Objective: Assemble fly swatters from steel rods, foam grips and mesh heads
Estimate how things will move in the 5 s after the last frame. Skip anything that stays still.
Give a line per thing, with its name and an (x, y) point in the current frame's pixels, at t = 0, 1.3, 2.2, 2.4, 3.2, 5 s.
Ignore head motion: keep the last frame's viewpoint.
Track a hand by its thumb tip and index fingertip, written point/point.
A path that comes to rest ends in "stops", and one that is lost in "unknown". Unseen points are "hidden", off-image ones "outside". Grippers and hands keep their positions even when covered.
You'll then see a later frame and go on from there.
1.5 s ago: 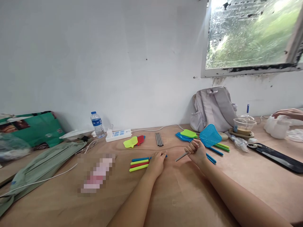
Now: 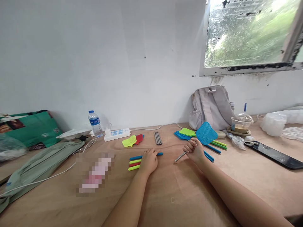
blue mesh swatter head: (206, 134) (190, 127) (149, 161) (150, 161) (149, 163) (123, 145)
steel rod: (186, 153) (184, 156) (180, 161) (180, 159) (181, 155) (186, 147)
left hand: (155, 157)/(160, 152) (138, 164)/(144, 154) (152, 161)/(149, 163) (153, 162)/(150, 165) (150, 158)/(148, 155) (120, 144)/(122, 143)
right hand: (191, 139)/(196, 147) (185, 138)/(186, 143) (166, 163)/(163, 164) (166, 162)/(164, 162) (165, 160)/(163, 159) (185, 137)/(185, 146)

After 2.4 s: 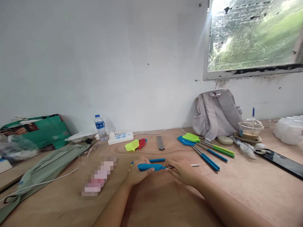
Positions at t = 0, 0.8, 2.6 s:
blue mesh swatter head: (151, 167) (150, 169) (125, 149)
steel rod: (182, 166) (184, 162) (189, 154)
left hand: (154, 168)/(151, 170) (152, 164)/(150, 161) (122, 148)/(125, 147)
right hand: (167, 169)/(166, 169) (167, 166)/(165, 166) (188, 143)/(187, 152)

